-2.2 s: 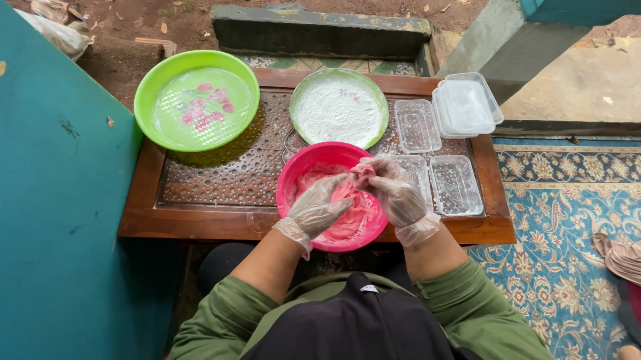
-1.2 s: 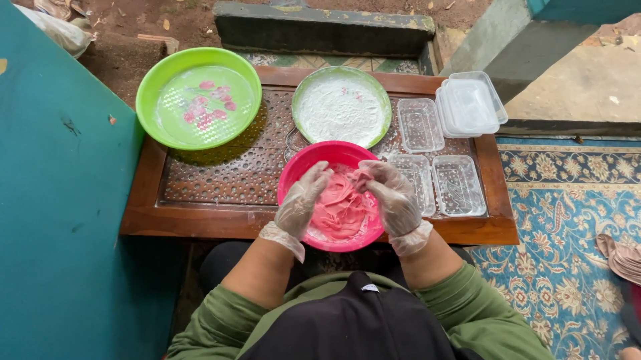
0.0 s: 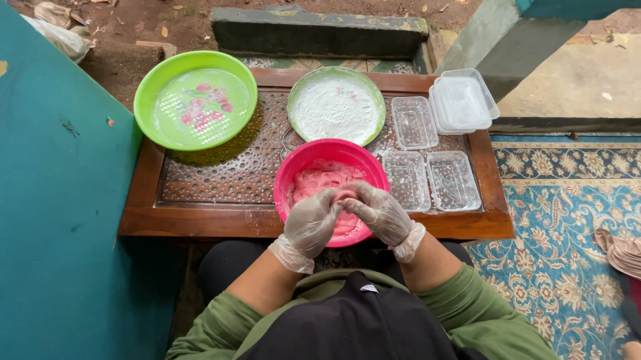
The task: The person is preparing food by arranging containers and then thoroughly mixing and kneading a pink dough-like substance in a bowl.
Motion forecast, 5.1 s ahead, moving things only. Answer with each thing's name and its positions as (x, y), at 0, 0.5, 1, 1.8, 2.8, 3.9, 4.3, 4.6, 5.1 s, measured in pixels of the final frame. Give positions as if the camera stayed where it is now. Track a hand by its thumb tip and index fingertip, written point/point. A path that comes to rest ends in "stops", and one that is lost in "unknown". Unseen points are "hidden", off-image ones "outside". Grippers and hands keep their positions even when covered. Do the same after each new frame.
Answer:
left hand: (348, 202)/(350, 199) (339, 197)/(340, 196) (341, 205)/(346, 204) (336, 205)/(337, 208) (338, 200)/(337, 196) (333, 207)/(335, 204) (325, 202)/(323, 200) (338, 205)/(337, 204) (346, 208)/(345, 207)
right hand: (345, 201)/(341, 190) (344, 204)/(341, 186) (342, 219)/(337, 178) (357, 201)/(351, 201) (332, 218)/(334, 185) (351, 201)/(343, 196) (366, 195)/(365, 185) (340, 212)/(339, 192) (344, 207)/(336, 197)

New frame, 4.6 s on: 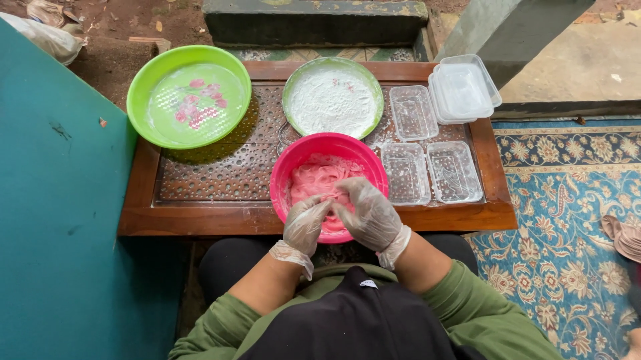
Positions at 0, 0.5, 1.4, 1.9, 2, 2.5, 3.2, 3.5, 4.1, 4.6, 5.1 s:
small piece of pink dough: (338, 198) (334, 198) (359, 183) (342, 203) (338, 195) (337, 201) (337, 201) (329, 202) (336, 197) (341, 190) (330, 196)
left hand: (335, 198)/(335, 197) (343, 201)/(343, 200) (303, 186)/(332, 181) (343, 205)/(345, 205) (337, 195)/(340, 199) (335, 206)/(337, 208) (335, 200)/(338, 203) (337, 201)/(337, 202) (330, 197)/(331, 205) (326, 194)/(328, 200) (330, 200)/(328, 205)
right hand: (338, 206)/(336, 185) (341, 201)/(332, 191) (351, 184)/(350, 175) (342, 211)/(337, 192) (344, 201)/(340, 176) (344, 202)/(342, 196) (336, 216)/(331, 188) (337, 205)/(327, 194) (337, 204)/(336, 196) (339, 199)/(341, 179) (336, 198)/(326, 179)

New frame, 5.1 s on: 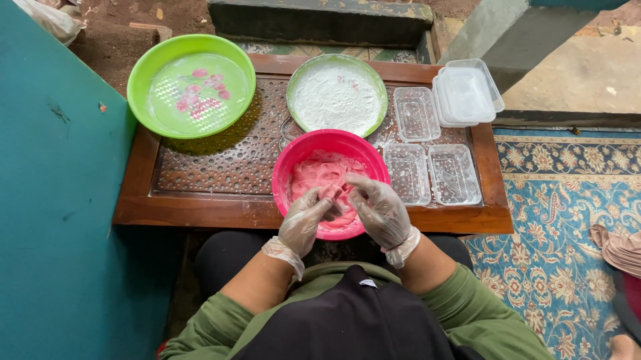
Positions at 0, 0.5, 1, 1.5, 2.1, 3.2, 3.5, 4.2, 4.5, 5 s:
small piece of pink dough: (335, 194) (339, 199) (347, 200) (344, 200) (349, 197) (356, 218) (354, 221) (336, 201) (328, 194) (338, 200)
left hand: (335, 198)/(333, 203) (335, 205)/(334, 202) (342, 209)/(331, 181) (335, 196)/(342, 200) (315, 182)/(329, 177) (346, 214)/(357, 214) (343, 221)/(353, 217) (325, 198)/(332, 197) (315, 191)/(327, 184) (331, 198)/(337, 201)
right hand: (342, 196)/(333, 176) (342, 209)/(332, 197) (346, 203)/(343, 196) (340, 205)/(338, 193) (342, 199)/(340, 184) (343, 214)/(332, 207) (337, 220)/(326, 212) (320, 224)/(322, 210) (327, 207)/(326, 192) (342, 210)/(335, 191)

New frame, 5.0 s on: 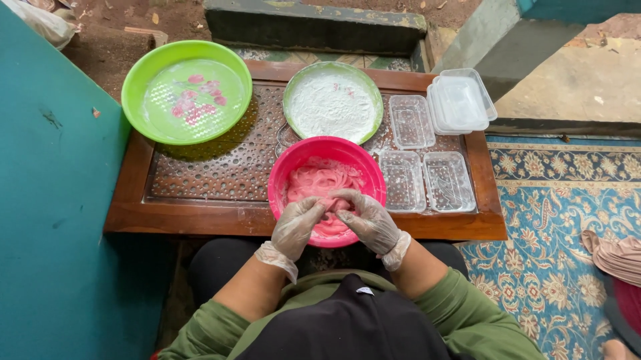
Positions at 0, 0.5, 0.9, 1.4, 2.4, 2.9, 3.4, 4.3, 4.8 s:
left hand: (327, 201)/(333, 204) (334, 210)/(338, 199) (327, 204)/(330, 196) (342, 204)/(344, 199) (328, 199)/(333, 203) (330, 202)/(336, 201) (320, 193)/(332, 200) (337, 210)/(337, 213) (331, 209)/(328, 209)
right hand: (338, 214)/(331, 195) (341, 207)/(335, 188) (352, 196)/(350, 185) (333, 217)/(324, 197) (338, 204)/(338, 195) (346, 207)/(345, 188) (340, 208)/(337, 200) (342, 208)/(335, 200) (349, 212)/(343, 201)

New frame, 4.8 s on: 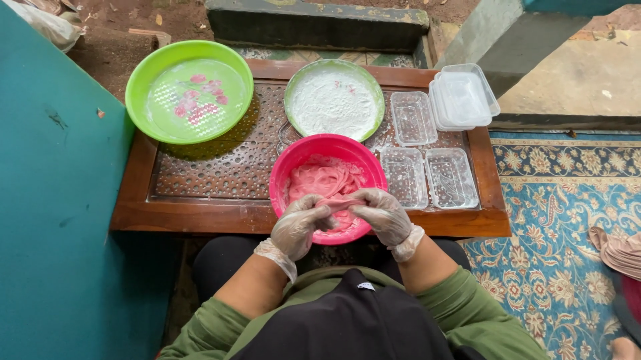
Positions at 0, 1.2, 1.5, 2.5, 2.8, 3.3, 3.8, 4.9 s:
left hand: (332, 207)/(329, 208) (338, 207)/(338, 216) (326, 201)/(327, 206) (325, 200)/(330, 208) (344, 211)/(341, 218) (326, 207)/(326, 206) (346, 214)/(340, 210) (330, 207)/(327, 213)
right hand: (350, 211)/(344, 199) (325, 215)/(324, 204) (344, 210)/(343, 201) (332, 223)/(334, 187) (327, 216)/(326, 204) (349, 207)/(348, 197) (331, 223)/(326, 199) (356, 210)/(351, 201)

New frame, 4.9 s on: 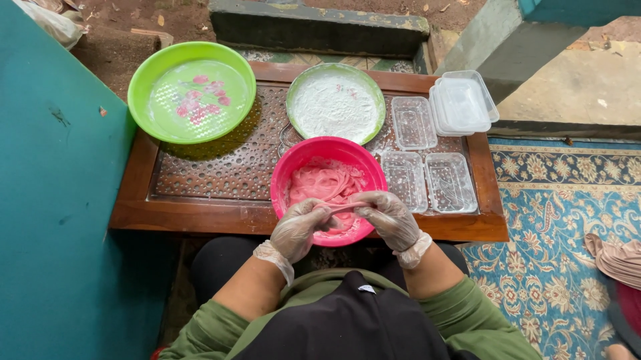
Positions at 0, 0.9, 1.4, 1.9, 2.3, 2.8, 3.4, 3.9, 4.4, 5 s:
small piece of pink dough: (343, 207) (332, 213) (342, 216) (339, 216) (337, 221) (338, 220) (332, 206) (335, 216) (339, 216) (329, 211)
left hand: (331, 209)/(328, 215) (334, 206)/(336, 213) (329, 215)/(333, 214) (331, 209)/(342, 215) (336, 216)/(339, 219) (339, 216)/(344, 222) (309, 199)/(334, 207) (338, 215)/(334, 221) (336, 216)/(334, 219) (319, 206)/(326, 208)
right hand: (356, 212)/(351, 204) (330, 234)/(328, 191) (349, 223)/(346, 215) (334, 224)/(326, 201) (333, 241)/(328, 196) (339, 229)/(333, 219) (352, 205)/(347, 196) (328, 241)/(325, 193) (343, 223)/(342, 219) (331, 216)/(331, 212)

